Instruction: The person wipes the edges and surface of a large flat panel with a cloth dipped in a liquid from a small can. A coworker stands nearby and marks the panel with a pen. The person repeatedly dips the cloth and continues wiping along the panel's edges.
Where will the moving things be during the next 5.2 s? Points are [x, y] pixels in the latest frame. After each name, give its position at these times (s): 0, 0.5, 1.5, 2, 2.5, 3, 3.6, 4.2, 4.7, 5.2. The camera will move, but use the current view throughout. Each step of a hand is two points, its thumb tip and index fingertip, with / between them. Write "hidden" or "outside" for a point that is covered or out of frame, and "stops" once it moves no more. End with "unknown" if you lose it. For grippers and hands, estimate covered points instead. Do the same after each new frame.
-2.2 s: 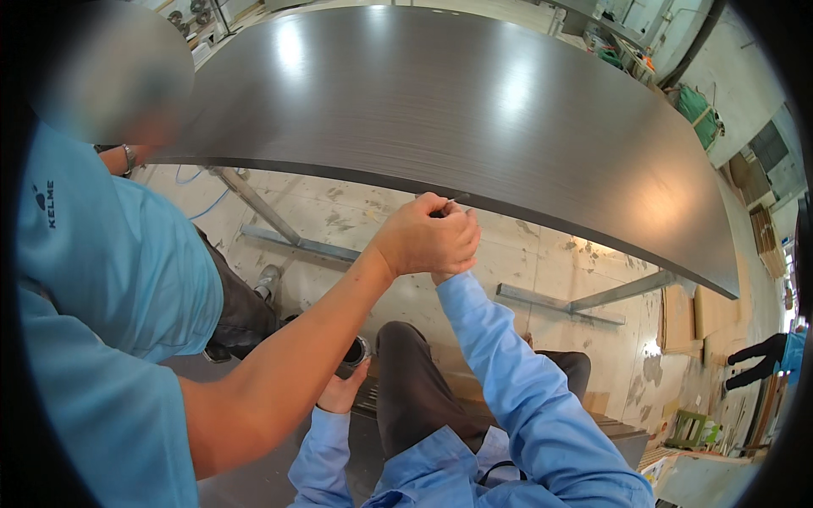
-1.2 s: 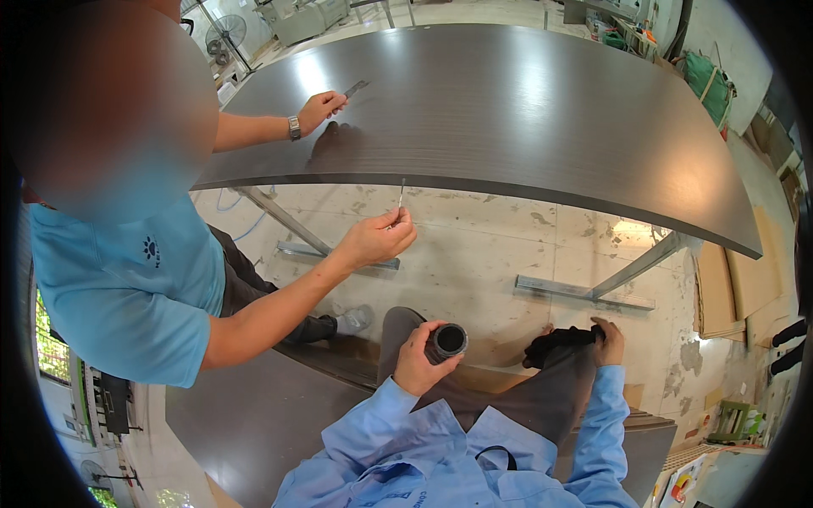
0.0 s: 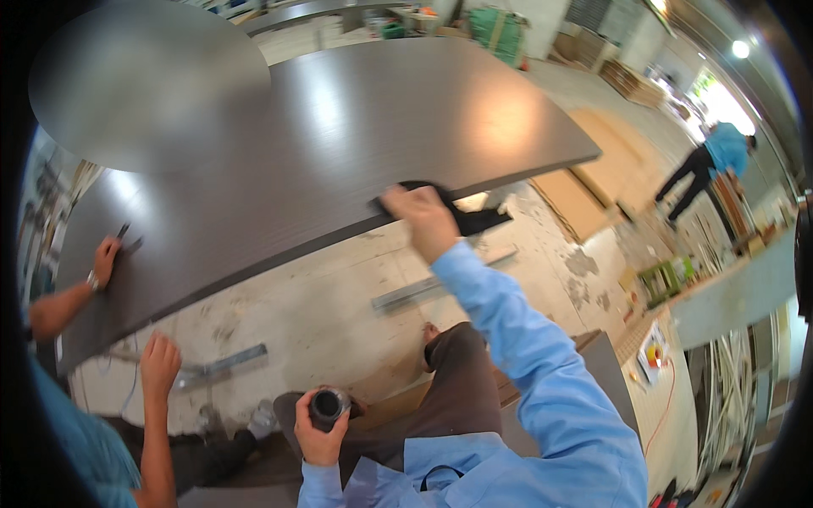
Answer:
small can of dark liquid: [328, 408] [342, 374] [407, 316] [413, 309] [418, 305] [388, 308] [281, 367] [225, 384] [183, 370] [182, 357]
black cloth: [445, 207] [505, 203] [539, 183] [559, 189] [614, 182] [509, 197] [376, 261] [217, 272] [333, 214] [354, 230]
left hand: [346, 414]/[317, 392] [361, 381]/[335, 361] [420, 334]/[406, 298] [426, 327]/[412, 291] [428, 320]/[415, 286] [404, 322]/[376, 284] [305, 370]/[259, 350] [246, 380]/[205, 373] [202, 367]/[166, 364] [199, 355]/[164, 350]
right hand: [410, 218]/[386, 196] [522, 189]/[512, 168] [543, 189]/[543, 183] [565, 182]/[570, 182] [617, 171]/[620, 169] [515, 200]/[513, 192] [384, 232]/[374, 227] [217, 236]/[215, 223] [326, 153]/[329, 146] [335, 191]/[333, 180]

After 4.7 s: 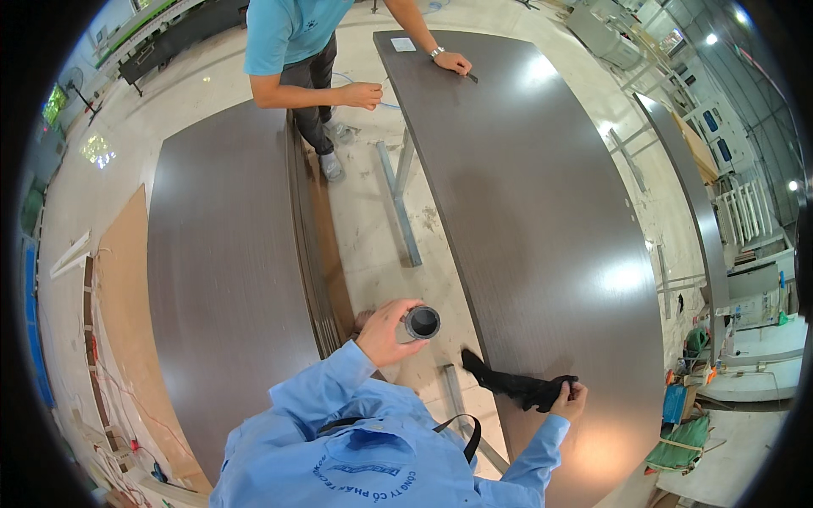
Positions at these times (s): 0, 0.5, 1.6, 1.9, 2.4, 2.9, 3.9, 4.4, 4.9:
small can of dark liquid: [419, 324] [430, 326] [439, 322] [435, 314] [428, 312] [427, 312] [432, 314] stops
black cloth: [521, 386] [507, 401] stops
left hand: [423, 344]/[422, 304] [432, 345]/[434, 305] [443, 341]/[445, 301] [442, 334]/[439, 295] [437, 333]/[434, 293] [435, 332]/[433, 292] [439, 335]/[437, 296] [438, 336]/[438, 299] [434, 338]/[434, 301]
right hand: [566, 383]/[570, 385] [537, 389]/[546, 386] [522, 400]/[541, 384] stops

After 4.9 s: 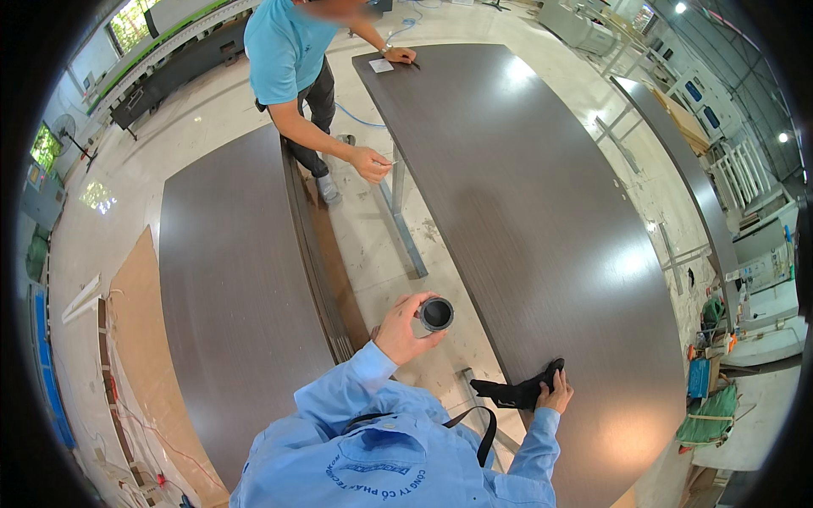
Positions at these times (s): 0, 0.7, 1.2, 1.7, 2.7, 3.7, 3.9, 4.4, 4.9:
small can of dark liquid: [433, 315] [433, 316] [433, 317] [436, 317] [436, 319] [440, 328] [432, 327] [384, 316] [354, 272]
black cloth: [520, 392] [520, 391] [520, 392] [520, 392] [520, 392] [518, 392] [536, 385] [568, 251] [577, 296]
thin touch-up brush pen: hidden hidden hidden hidden hidden [431, 258] [431, 258] [431, 258] [424, 197]
left hand: [442, 333]/[437, 298] [442, 333]/[437, 298] [442, 334]/[438, 299] [444, 336]/[439, 298] [445, 338]/[440, 301] [448, 347]/[444, 310] [440, 343]/[436, 307] [396, 329]/[385, 292] [366, 286]/[357, 252]
right hand: [542, 387]/[557, 371] [542, 387]/[556, 371] [542, 388]/[556, 372] [542, 388]/[556, 371] [541, 387]/[556, 371] [544, 385]/[556, 371] [578, 367]/[587, 360] [545, 262]/[556, 234] [423, 216]/[422, 204]

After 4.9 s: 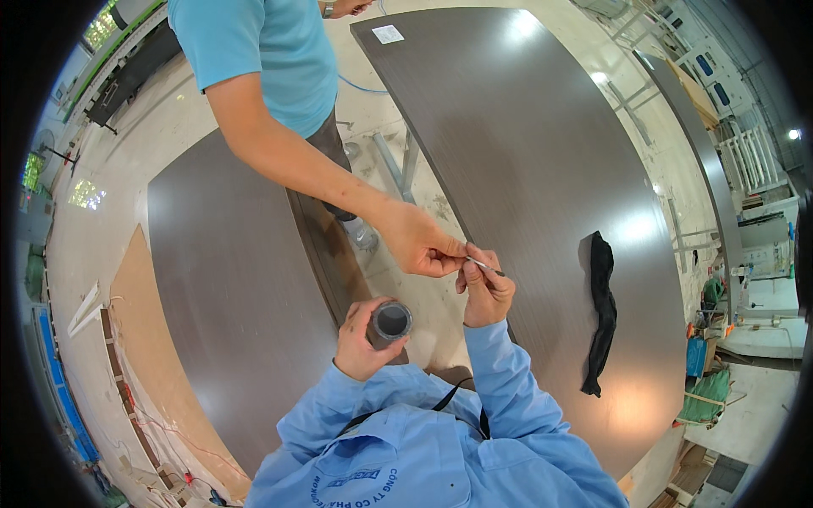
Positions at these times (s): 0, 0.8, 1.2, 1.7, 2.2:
small can of dark liquid: [389, 325] [364, 199] [354, 155] [351, 151] [356, 155]
thin touch-up brush pen: [483, 264] [429, 177] [418, 171] [423, 177] [430, 196]
left hand: [404, 339]/[391, 302] [374, 217]/[372, 179] [354, 173]/[369, 141] [345, 166]/[366, 136] [351, 172]/[372, 143]
right hand: [470, 265]/[467, 247] [418, 193]/[417, 195] [410, 183]/[408, 184] [415, 186]/[414, 185] [424, 207]/[423, 207]

